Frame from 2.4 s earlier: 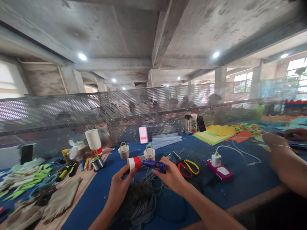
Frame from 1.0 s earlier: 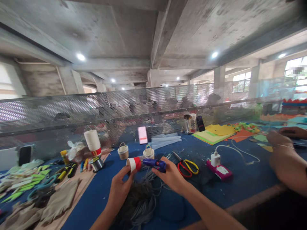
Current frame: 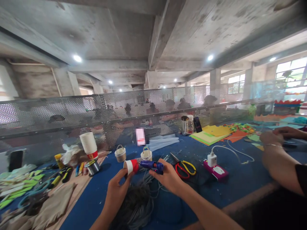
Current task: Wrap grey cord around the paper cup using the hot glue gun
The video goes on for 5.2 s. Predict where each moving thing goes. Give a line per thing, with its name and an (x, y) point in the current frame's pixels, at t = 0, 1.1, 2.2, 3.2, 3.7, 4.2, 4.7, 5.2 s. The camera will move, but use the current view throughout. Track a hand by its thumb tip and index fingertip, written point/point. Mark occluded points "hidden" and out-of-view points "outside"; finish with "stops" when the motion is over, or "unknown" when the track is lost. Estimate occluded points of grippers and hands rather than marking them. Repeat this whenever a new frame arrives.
blue hot glue gun: (153, 166) (153, 167) (152, 169) (158, 165) (182, 166) stops
left hand: (124, 174)/(125, 169) (124, 173)/(125, 168) (122, 171)/(123, 167) (119, 170)/(123, 166) (120, 171)/(124, 167) stops
right hand: (143, 173)/(150, 174) (143, 173)/(150, 175) (142, 176)/(148, 176) (151, 176)/(150, 166) (179, 173)/(177, 165) (169, 167)/(168, 159) (139, 171)/(139, 169) (139, 166)/(140, 168)

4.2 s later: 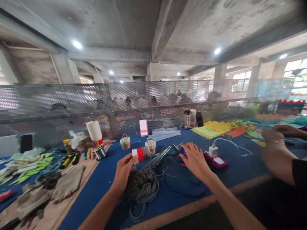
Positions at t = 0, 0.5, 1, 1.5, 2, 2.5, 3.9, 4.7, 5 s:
red and white paper cup: (141, 154) (140, 154) (140, 155) (143, 159) (144, 160) (145, 161) (143, 156) (145, 151) (145, 154)
bundle of grey cord: (142, 185) (142, 183) (142, 181) (142, 181) (142, 182) (142, 183) (142, 184) (144, 182) (143, 177)
left hand: (129, 156)/(131, 153) (128, 156)/(131, 155) (129, 156)/(132, 155) (133, 159)/(135, 159) (134, 161)/(135, 163) (134, 162)/(136, 164) (131, 152)/(136, 154) (133, 150)/(135, 149) (136, 153)/(137, 155)
right hand: (173, 156)/(171, 148) (144, 157)/(144, 156) (145, 152)/(146, 154) (143, 146)/(142, 147) (142, 146)/(143, 148) (142, 150)/(142, 151) (141, 159)/(141, 150) (145, 154)/(146, 147) (147, 148)/(146, 150)

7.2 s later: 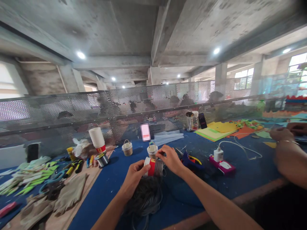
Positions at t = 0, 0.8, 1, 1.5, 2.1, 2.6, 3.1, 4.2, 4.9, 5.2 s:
red and white paper cup: (153, 167) (144, 158) (144, 158) (143, 159) (143, 159) (141, 157) (140, 156) stops
blue hot glue gun: (189, 162) (189, 163) (189, 163) (189, 163) (193, 146) (162, 149) (160, 155) (159, 156) (158, 158) (158, 159)
left hand: (142, 166)/(145, 166) (133, 158)/(135, 158) (134, 159)/(134, 162) (132, 161)/(133, 160) (134, 161)/(135, 161) (131, 159)/(132, 160) stops
right hand: (148, 154)/(148, 156) (169, 153)/(167, 153) (185, 156)/(185, 151) (183, 166)/(181, 161) (181, 152)/(178, 150) (148, 155)/(150, 161) (149, 162)/(149, 164) (149, 163)/(150, 163) (149, 164)/(152, 166) (150, 165)/(151, 166)

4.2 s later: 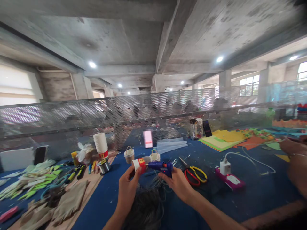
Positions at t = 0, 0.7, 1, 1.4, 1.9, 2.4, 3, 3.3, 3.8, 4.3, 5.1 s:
blue hot glue gun: (162, 167) (161, 169) (161, 170) (161, 171) (160, 172) (160, 173) (160, 174) (161, 173) (162, 171) (163, 169) (165, 167)
left hand: (132, 169)/(134, 166) (132, 168)/(133, 168) (132, 168)/(133, 169) (131, 168)/(132, 172) (131, 167)/(132, 173) (130, 167)/(132, 171) (131, 168)/(132, 171) (132, 167)/(132, 173) (133, 169)/(135, 168) (135, 170)/(136, 168) (137, 171)/(137, 169)
right hand: (152, 174)/(152, 174) (152, 175)/(154, 176) (152, 176)/(154, 176) (152, 177)/(157, 179) (152, 177)/(157, 179) (153, 179)/(157, 180) (153, 178)/(158, 181) (154, 177)/(159, 181) (154, 175)/(159, 178) (154, 173)/(159, 177) (155, 172)/(158, 174)

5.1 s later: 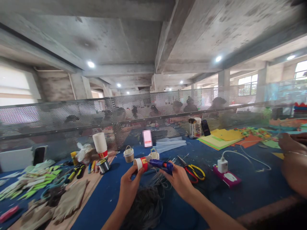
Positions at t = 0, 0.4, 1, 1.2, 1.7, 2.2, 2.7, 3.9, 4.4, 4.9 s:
red and white paper cup: (142, 164) (142, 164) (141, 163) (141, 163) (140, 163) (139, 165) hidden (148, 171) (151, 174) (152, 175)
blue hot glue gun: (163, 165) (162, 166) (161, 168) (160, 168) (160, 170) (164, 164) (180, 160) (189, 169) stops
left hand: (135, 169)/(136, 168) (134, 169)/(135, 166) (132, 168)/(133, 165) (132, 168)/(133, 168) (129, 167)/(130, 172) (128, 166)/(130, 166) unknown
right hand: (154, 170)/(157, 172) (153, 171)/(156, 172) (152, 173)/(157, 175) (153, 173)/(157, 175) (153, 176)/(157, 177) (153, 170)/(152, 171) (176, 167)/(174, 157) (146, 161)/(145, 163) (146, 160)/(146, 162) (148, 161)/(148, 163)

